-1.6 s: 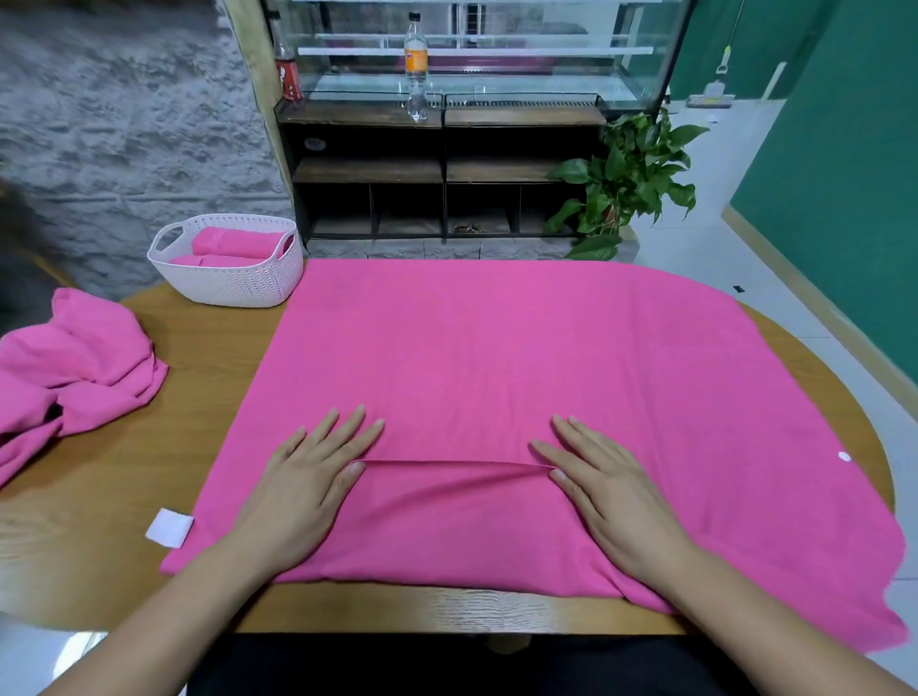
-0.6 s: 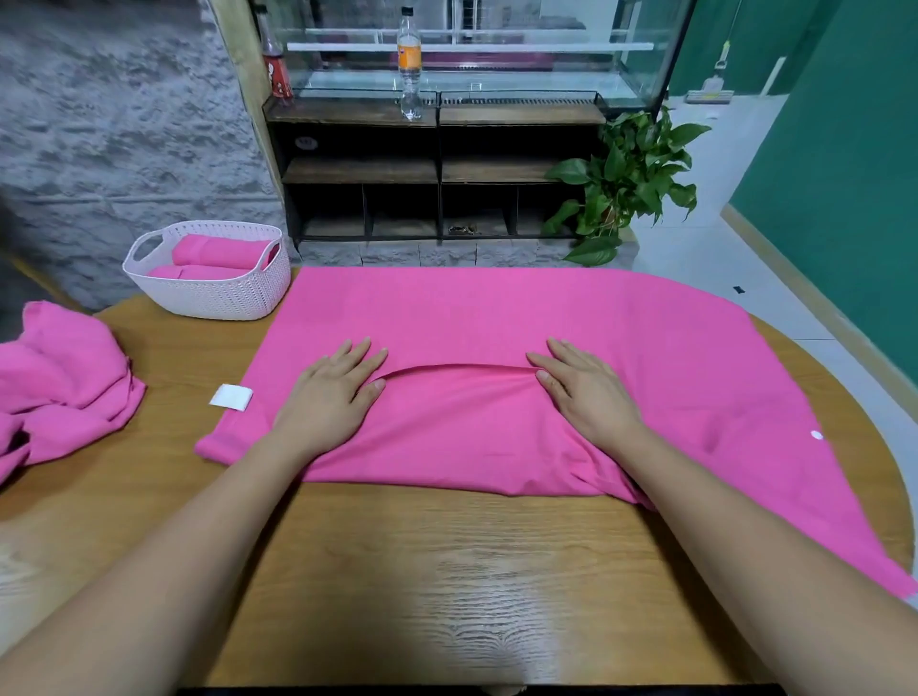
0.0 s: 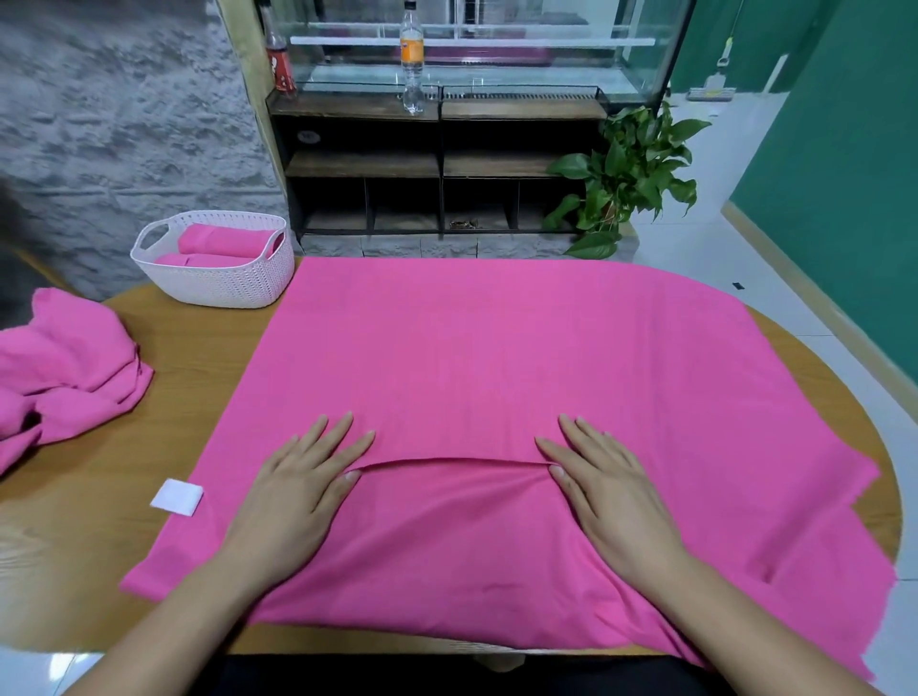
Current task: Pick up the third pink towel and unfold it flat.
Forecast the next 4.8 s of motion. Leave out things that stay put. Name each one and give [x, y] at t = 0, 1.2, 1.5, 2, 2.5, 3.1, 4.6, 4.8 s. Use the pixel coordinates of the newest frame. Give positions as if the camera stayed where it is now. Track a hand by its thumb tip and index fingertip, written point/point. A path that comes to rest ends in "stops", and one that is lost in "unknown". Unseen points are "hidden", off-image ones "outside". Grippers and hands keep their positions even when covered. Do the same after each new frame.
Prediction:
large pink towel: [524, 445] [529, 419] [524, 457] [529, 440] [530, 421] [527, 478] stops
left hand: [352, 472]/[372, 432] [365, 389]/[378, 360] [355, 440]/[372, 402] [364, 367]/[377, 337] [383, 348]/[391, 326] [361, 449]/[376, 412] [354, 423]/[367, 390] [347, 453]/[363, 413]
right hand: [562, 468]/[543, 437] [564, 386]/[555, 364] [576, 431]/[565, 404] [570, 356]/[559, 332] [542, 343]/[532, 327] [570, 448]/[554, 417] [569, 422]/[557, 397] [578, 455]/[562, 423]

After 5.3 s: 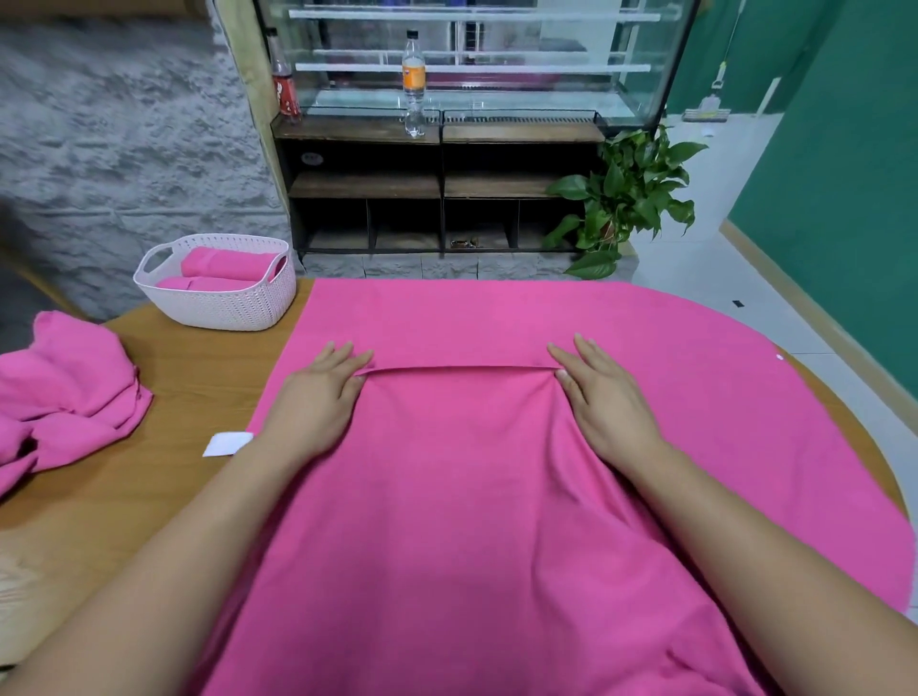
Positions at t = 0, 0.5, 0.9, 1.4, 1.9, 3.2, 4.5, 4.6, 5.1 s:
large pink towel: [531, 481] [527, 480] [531, 488] [535, 487] [500, 456] [504, 413] [490, 408] stops
left hand: [355, 377]/[366, 353] [357, 389]/[371, 362] [342, 454]/[359, 419] [311, 454]/[314, 453] [291, 317]/[291, 322] [323, 305]/[314, 309] [304, 296]/[305, 296] [305, 295]/[305, 295] [407, 293]/[407, 289]
right hand: [563, 372]/[554, 347] [553, 386]/[543, 365] [573, 452]/[556, 423] [587, 446]/[582, 454] [574, 314]/[580, 334] [561, 302]/[568, 309] [540, 304]/[543, 306] stops

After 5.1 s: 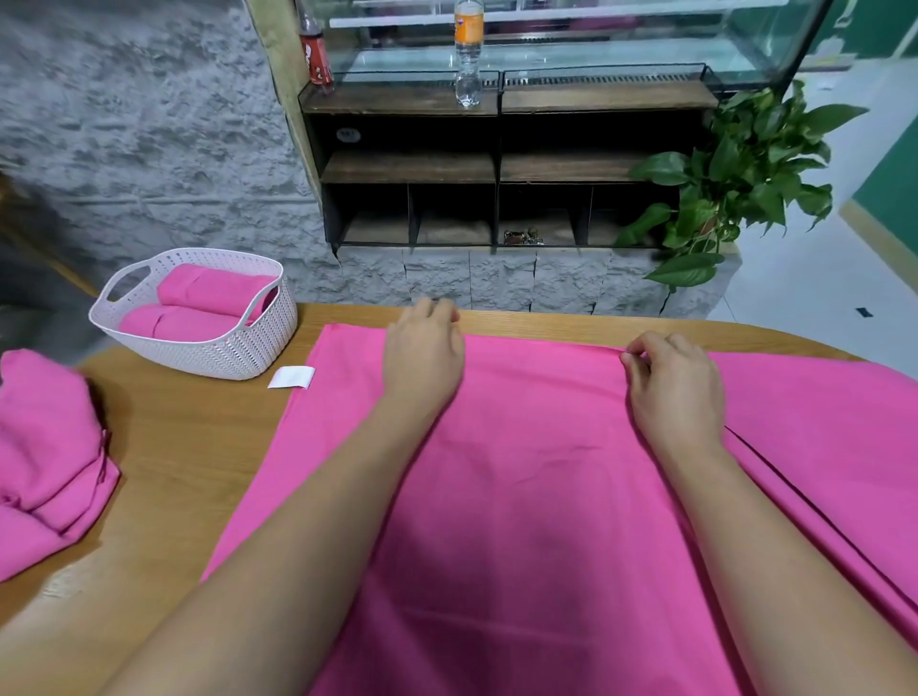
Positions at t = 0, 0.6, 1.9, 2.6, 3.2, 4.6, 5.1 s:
large pink towel: [559, 509] [557, 523] [591, 536] [635, 542] [667, 538] [636, 504] [668, 542]
left hand: [449, 334]/[449, 328] [417, 350]/[416, 330] [696, 387]/[691, 387] [700, 406]/[689, 400] [706, 399]/[697, 391] [623, 335]/[610, 338] [680, 376]/[683, 369]
right hand: [633, 358]/[636, 361] [629, 351]/[635, 356] [756, 446]/[766, 444] [917, 489]/[917, 490] outside outside outside

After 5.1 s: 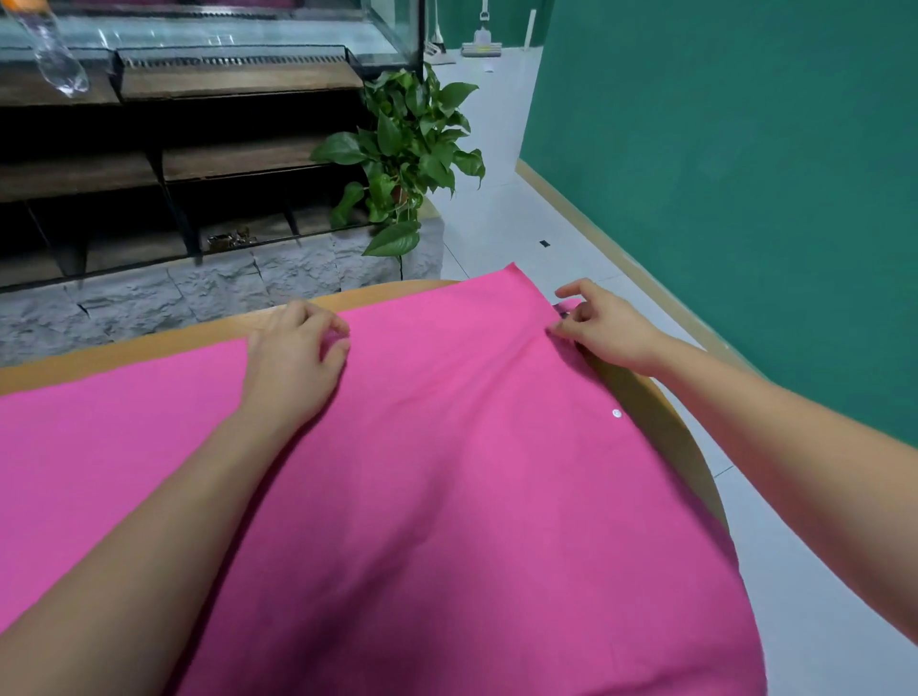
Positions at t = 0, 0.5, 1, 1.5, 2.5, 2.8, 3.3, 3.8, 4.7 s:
large pink towel: [373, 495] [364, 510] [309, 542] [291, 508] [288, 512] [280, 510] [314, 518] [333, 535] [334, 564]
left hand: [341, 344]/[342, 337] [351, 361]/[349, 348] [229, 454]/[207, 414] [207, 408]/[192, 363] [257, 419]/[241, 379] [423, 483]/[411, 423] [594, 621]/[584, 536] [655, 674]/[628, 573] [586, 595]/[594, 565]
right hand: [551, 325]/[558, 301] [576, 350]/[581, 329] [411, 415]/[418, 381] [388, 369]/[399, 335] [484, 415]/[491, 369] [590, 457]/[597, 413] [722, 553]/[729, 523] [746, 621]/[764, 636] [832, 612]/[842, 602]

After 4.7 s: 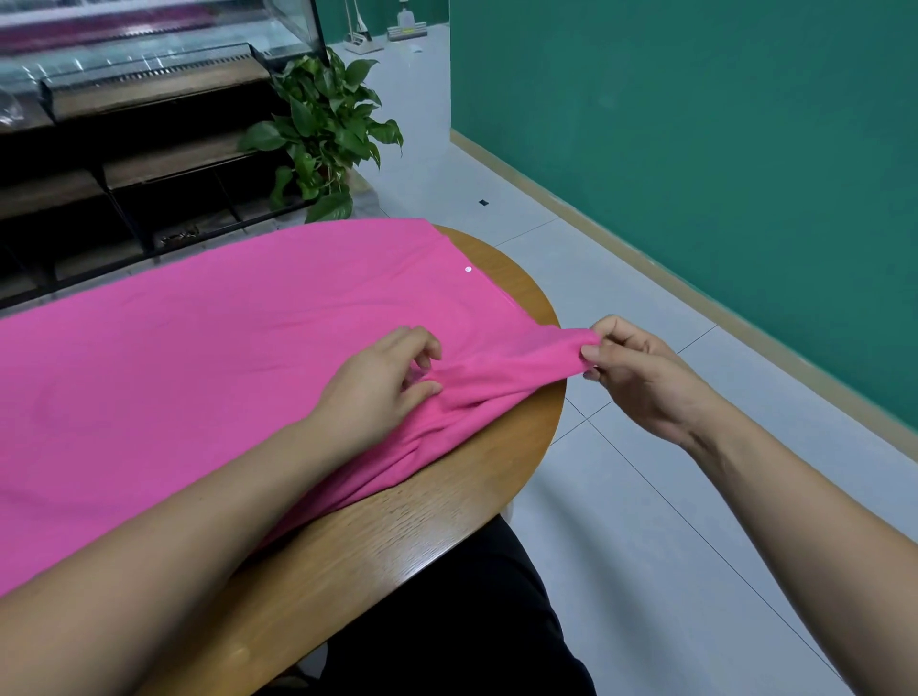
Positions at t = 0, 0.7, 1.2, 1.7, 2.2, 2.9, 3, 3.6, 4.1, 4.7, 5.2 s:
large pink towel: [244, 373] [243, 373] [246, 373] [246, 389] [264, 399] [235, 439] [235, 439] [212, 421] [232, 409] [207, 423] [199, 432]
left hand: [437, 388]/[435, 362] [454, 426]/[451, 417] [437, 410]/[443, 404] [472, 471]/[475, 470] [502, 509]/[479, 492] [294, 606]/[295, 541] [227, 636]/[235, 567] outside outside outside outside
right hand: [583, 354]/[592, 348] [558, 384]/[564, 338] [556, 412]/[577, 363] [602, 376]/[602, 378] [613, 400]/[603, 403] [432, 433]/[432, 415] [377, 460]/[377, 441] [120, 630]/[136, 592] [144, 504]/[164, 501] [30, 523]/[79, 510] outside/[71, 506]

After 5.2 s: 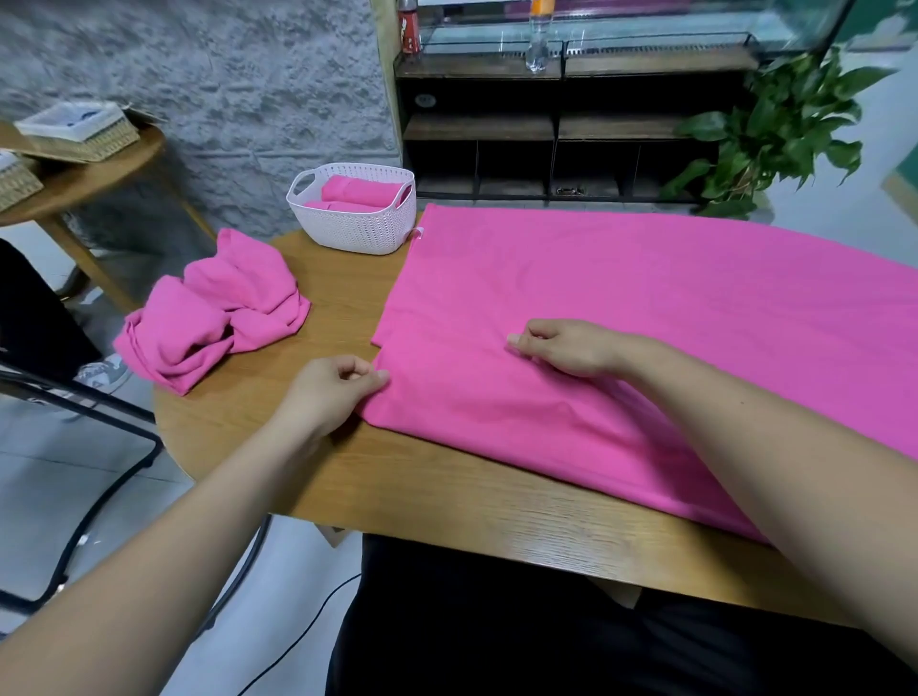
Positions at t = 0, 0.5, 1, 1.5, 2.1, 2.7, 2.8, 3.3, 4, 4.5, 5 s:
large pink towel: [638, 359] [636, 360] [631, 365] [639, 377] [650, 391] [665, 401] [663, 403] [655, 408] [676, 375] [667, 338] [663, 327]
left hand: [390, 373]/[376, 390] [351, 433]/[332, 450] [336, 478]/[318, 476] [368, 439]/[344, 446] [324, 495]/[305, 487] [501, 531]/[495, 479] [522, 541]/[523, 452] [507, 568]/[526, 483] [445, 426]/[447, 416] [475, 283]/[458, 294] [486, 282]/[472, 284]
right hand: [509, 338]/[537, 358] [508, 337]/[525, 359] [505, 340]/[525, 360] [505, 347]/[532, 360] [509, 360]/[534, 360] [595, 509]/[613, 486] [605, 543]/[606, 484] [633, 589]/[625, 503] [719, 471]/[708, 452] [720, 293]/[732, 300] [684, 293]/[703, 301]

